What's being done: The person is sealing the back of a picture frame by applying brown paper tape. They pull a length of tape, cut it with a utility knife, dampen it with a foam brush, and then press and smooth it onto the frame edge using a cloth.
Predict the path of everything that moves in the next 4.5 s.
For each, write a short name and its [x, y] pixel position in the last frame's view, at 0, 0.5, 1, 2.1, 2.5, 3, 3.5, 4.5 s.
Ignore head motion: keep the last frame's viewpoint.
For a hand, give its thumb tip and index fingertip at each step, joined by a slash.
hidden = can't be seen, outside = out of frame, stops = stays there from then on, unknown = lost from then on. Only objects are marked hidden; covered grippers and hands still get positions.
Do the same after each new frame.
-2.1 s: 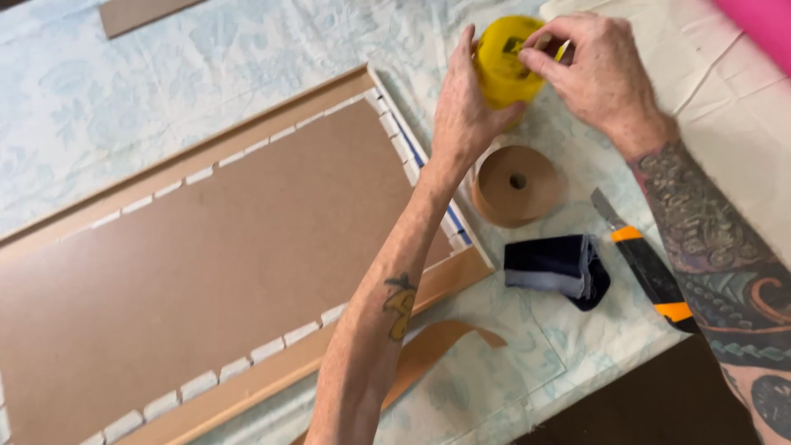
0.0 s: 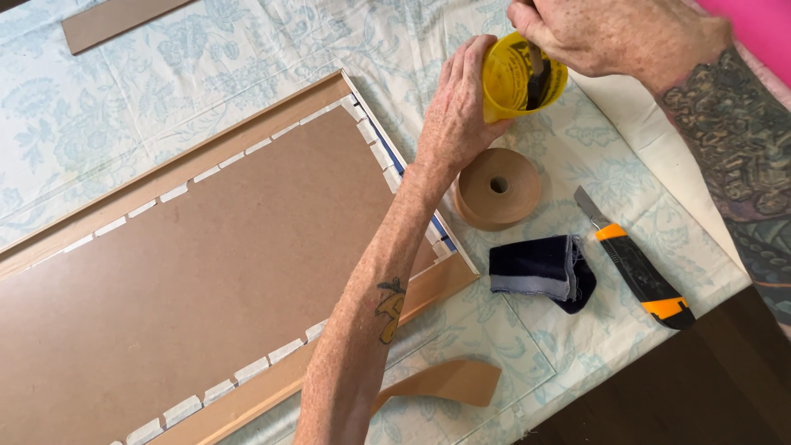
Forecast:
yellow plastic cup: [519, 78] [504, 72] [499, 107] stops
cut strip of brown paper tape: [386, 393] [386, 393] [386, 393] outside outside outside outside outside
left hand: [511, 118]/[494, 42] [518, 115]/[460, 38] outside outside outside outside outside outside

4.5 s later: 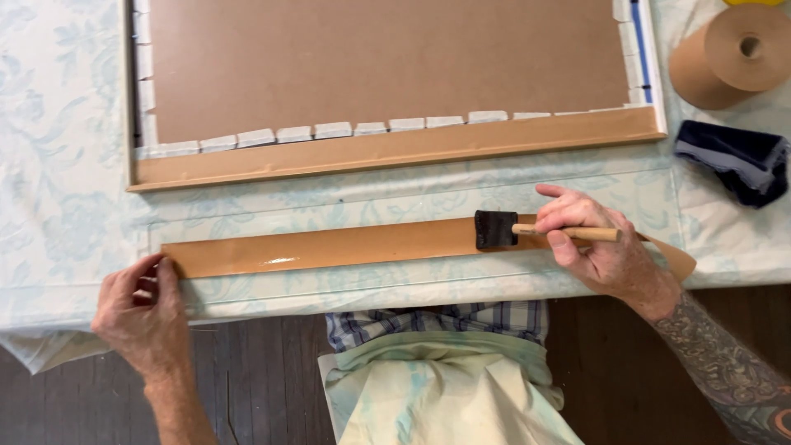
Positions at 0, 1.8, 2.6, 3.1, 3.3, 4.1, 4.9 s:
black foam brush with wooden handle: [538, 231] hidden [484, 245] [697, 239] [740, 235] [669, 230] [684, 218]
cut strip of brown paper tape: [426, 239] [426, 239] [427, 238] [381, 248] stops
left hand: [164, 259]/[155, 255] [155, 268]/[153, 260] [152, 262]/[153, 256] [147, 265]/[156, 280] [152, 255]/[160, 271] [143, 267]/[145, 263] [142, 264]/[149, 279]

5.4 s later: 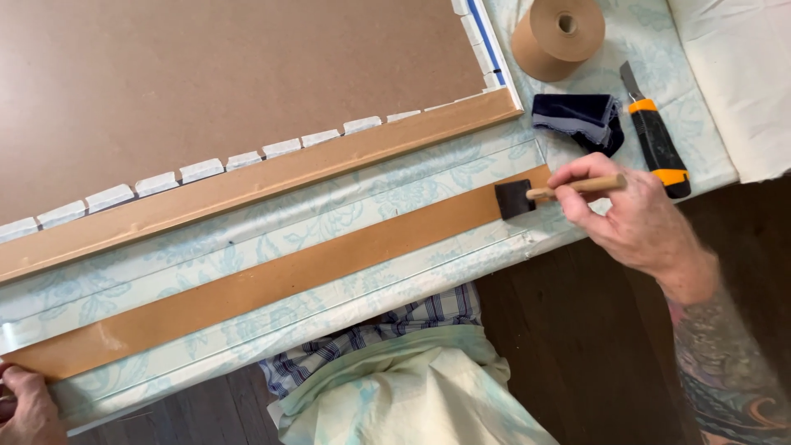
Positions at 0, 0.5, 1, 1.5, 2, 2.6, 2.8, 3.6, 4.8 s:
black foam brush with wooden handle: [552, 193] [496, 172] [274, 248] [204, 294] [75, 321] [282, 214] [284, 230] outside [329, 13]
cut strip of brown paper tape: [303, 269] [347, 247] [257, 304] [273, 281] [252, 291] [274, 280] [279, 278] [264, 282] [279, 273]
left hand: [16, 368]/[17, 363] [15, 362]/[13, 356] [106, 407]/[101, 395] [327, 324]/[265, 297] [319, 326]/[254, 304] [332, 320]/[263, 300] [337, 319]/[269, 298] [327, 324]/[264, 303] [316, 315]/[269, 294]
right hand: [571, 196]/[563, 185] [484, 187]/[469, 183] [155, 310]/[186, 292] [60, 357]/[94, 327] outside [96, 323]/[121, 306] [134, 311]/[158, 293] outside [125, 99]/[117, 93]

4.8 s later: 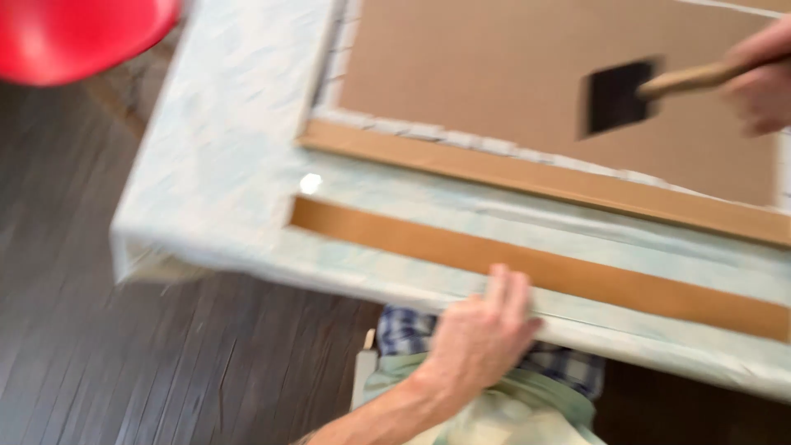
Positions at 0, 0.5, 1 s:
black foam brush with wooden handle: [677, 83] outside hidden
cut strip of brown paper tape: [531, 267] [541, 268] [556, 273]
left hand: [540, 319]/[516, 279] [526, 283]/[523, 253] [536, 279]/[533, 253]

